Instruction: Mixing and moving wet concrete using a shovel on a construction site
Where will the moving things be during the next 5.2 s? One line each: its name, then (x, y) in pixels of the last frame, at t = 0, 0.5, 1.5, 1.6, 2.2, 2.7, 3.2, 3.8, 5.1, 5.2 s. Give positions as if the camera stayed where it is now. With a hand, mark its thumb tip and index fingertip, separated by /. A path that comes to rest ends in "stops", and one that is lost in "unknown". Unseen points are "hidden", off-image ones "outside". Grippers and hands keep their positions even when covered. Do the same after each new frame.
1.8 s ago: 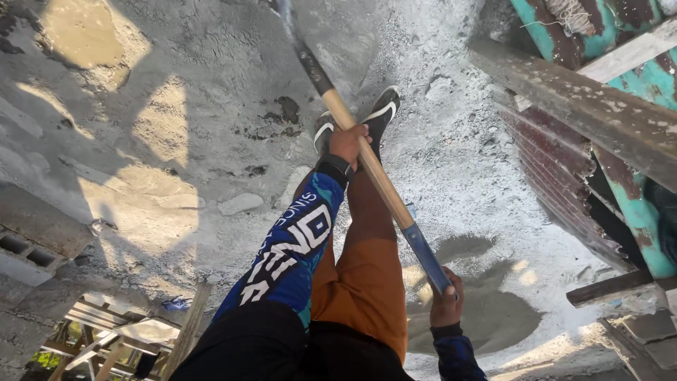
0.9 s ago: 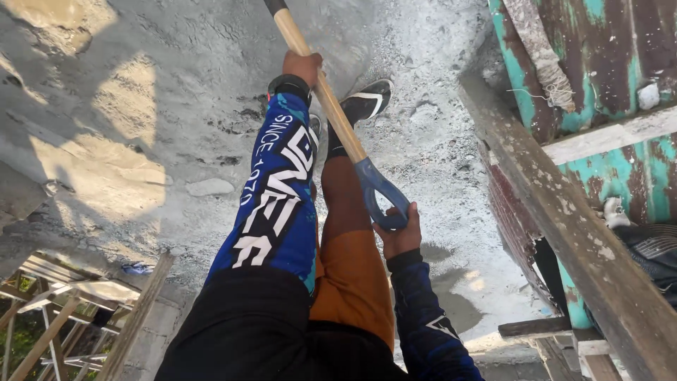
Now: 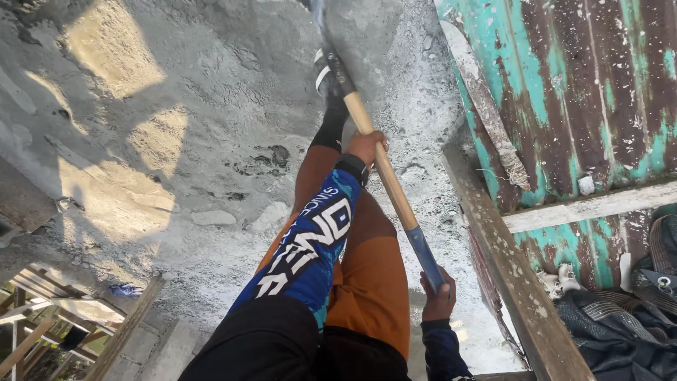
shovel with wooden shaft and blue D-handle: (357, 108) (396, 89) (290, 76) (323, 78) (377, 16) outside (196, 42) (334, 3) outside outside
left hand: (383, 134)/(379, 136) (415, 119)/(401, 120) (325, 87)/(328, 93) (356, 90)/(354, 102) (398, 48)/(384, 50) (318, 14)/(310, 30) (248, 52)/(249, 59) outside outside outside
right hand: (448, 283)/(440, 268) (449, 266)/(423, 262) (439, 206)/(434, 200) (455, 228)/(445, 222) (450, 208)/(420, 208) (463, 110)/(440, 130) (399, 118)/(413, 98) (585, 102)/(547, 119) outside outside

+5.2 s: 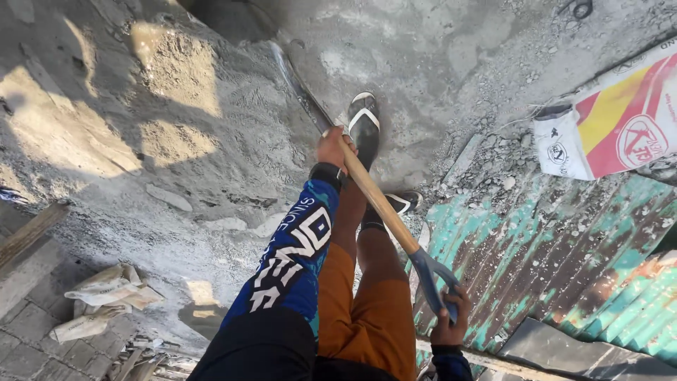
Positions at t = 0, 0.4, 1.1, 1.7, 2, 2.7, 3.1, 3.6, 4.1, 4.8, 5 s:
shovel with wooden shaft and blue D-handle: (345, 148) (406, 112) (297, 97) (320, 136) (433, 144) (372, 122) (383, 67) outside outside outside outside
left hand: (341, 126)/(343, 134) (419, 114)/(401, 111) (303, 87)/(302, 89) (322, 118)/(318, 120) (447, 132)/(434, 134) (367, 110)/(373, 115) (388, 54)/(374, 58) outside outside outside outside
right hand: (445, 307)/(444, 300) (471, 292)/(450, 285) (430, 260)/(434, 256) (491, 253)/(486, 250) (587, 309)/(576, 310) (601, 239)/(599, 238) (673, 182)/(657, 183) outside/(642, 144) (636, 44)/(624, 62) (587, 126)/(668, 67) outside/(612, 59)

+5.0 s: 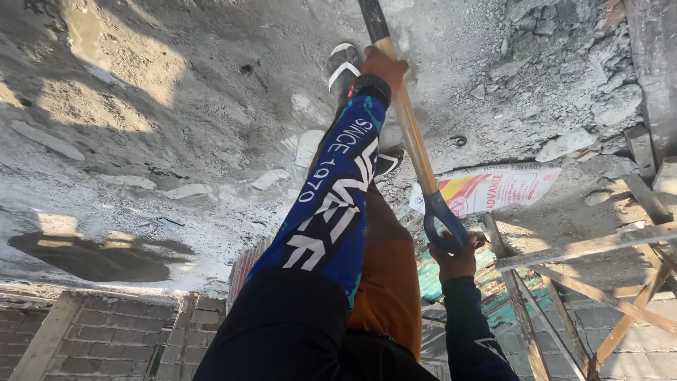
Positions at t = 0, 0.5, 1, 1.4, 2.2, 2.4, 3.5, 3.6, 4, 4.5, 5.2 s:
shovel with wooden shaft and blue D-handle: (387, 51) (289, 37) (278, 84) outside outside outside outside outside outside (203, 31) outside
left hand: (405, 62)/(380, 55) (317, 28)/(299, 35) (301, 69)/(303, 74) outside outside outside outside outside outside (230, 13)/(243, 17) outside
right hand: (475, 236)/(451, 234) (486, 178)/(482, 181) (522, 217)/(526, 198) outside/(620, 179) (599, 20)/(573, 53) (520, 117)/(544, 84) (503, 43)/outside (513, 34)/(514, 10) outside (628, 73)/(607, 89) outside

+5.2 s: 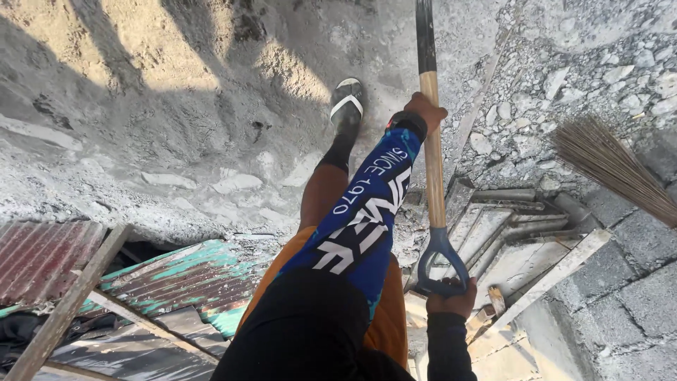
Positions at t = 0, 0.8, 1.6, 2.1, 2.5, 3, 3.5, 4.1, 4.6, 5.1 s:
shovel with wooden shaft and blue D-handle: (429, 88) (288, 105) (333, 249) (252, 373) outside outside outside outside (254, 372) (227, 338)
left hand: (445, 111)/(424, 103) (318, 103)/(321, 106) (405, 281)/(403, 266) (270, 330)/(268, 324) (261, 335)/(263, 326) (259, 336)/(258, 323) (253, 340)/(254, 331) (318, 340)/(316, 327) (365, 337)/(365, 329) (331, 316)/(335, 304)
right hand: (474, 280)/(461, 285) (429, 287)/(440, 276) (438, 361)/(449, 355) outside/(346, 380) outside outside outside outside outside/(350, 378) (363, 372)/(361, 361)

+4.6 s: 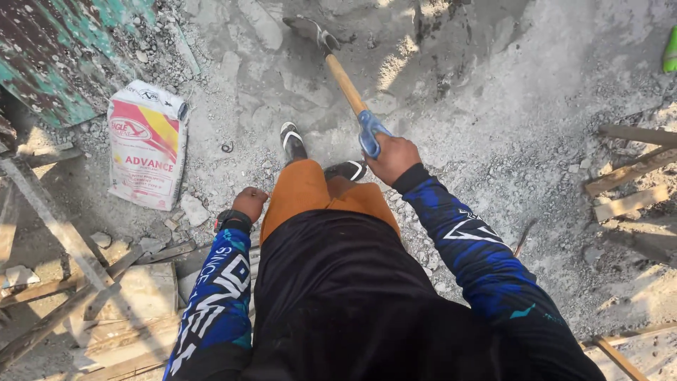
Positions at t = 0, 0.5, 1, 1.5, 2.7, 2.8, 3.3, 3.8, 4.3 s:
shovel with wooden shaft and blue D-handle: (336, 68) (291, 35) (296, 42) (360, 89) (364, 100) (375, 101) (331, 139) (339, 137) (373, 120)
left hand: (268, 192)/(262, 192) (277, 149)/(274, 151) (305, 50)/(312, 63) (351, 72)/(352, 77) (363, 80)/(358, 85) (379, 77)/(371, 83) (323, 133)/(321, 136) (340, 125)/(332, 128) (380, 110)/(371, 111)
right hand: (367, 157)/(380, 149) (353, 167)/(364, 160) (351, 166)/(361, 167) (484, 136)/(477, 145) (456, 155)/(446, 170) (460, 165)/(451, 183) (433, 145)/(440, 158) (438, 163)/(437, 179) (462, 180)/(451, 197)

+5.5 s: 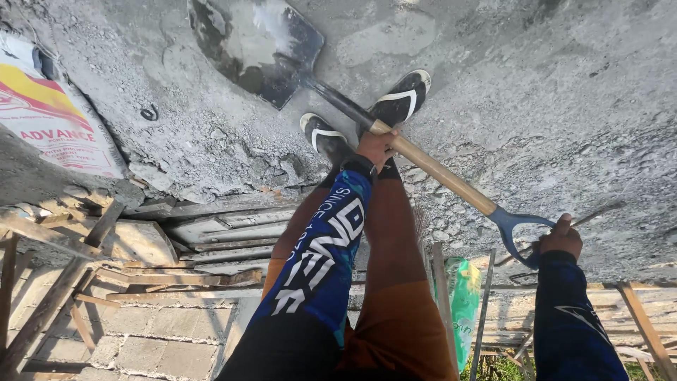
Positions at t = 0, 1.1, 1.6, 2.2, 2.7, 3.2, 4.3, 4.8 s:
shovel with wooden shaft and blue D-handle: (394, 139) (269, 108) (217, 48) (272, 43) (178, 56) outside (205, 56) outside
left hand: (397, 128)/(389, 126) (252, 79)/(258, 87) (211, 13)/(218, 25) (276, 9)/(269, 10) (158, 19)/(158, 30) outside (198, 56)/(195, 51) outside
right hand: (569, 211)/(550, 232) (457, 210)/(474, 175) (405, 155)/(407, 171) (424, 207)/(420, 219) (377, 210)/(388, 180) (351, 124)/(350, 148) (333, 225)/(354, 214) (284, 135)/(290, 122)

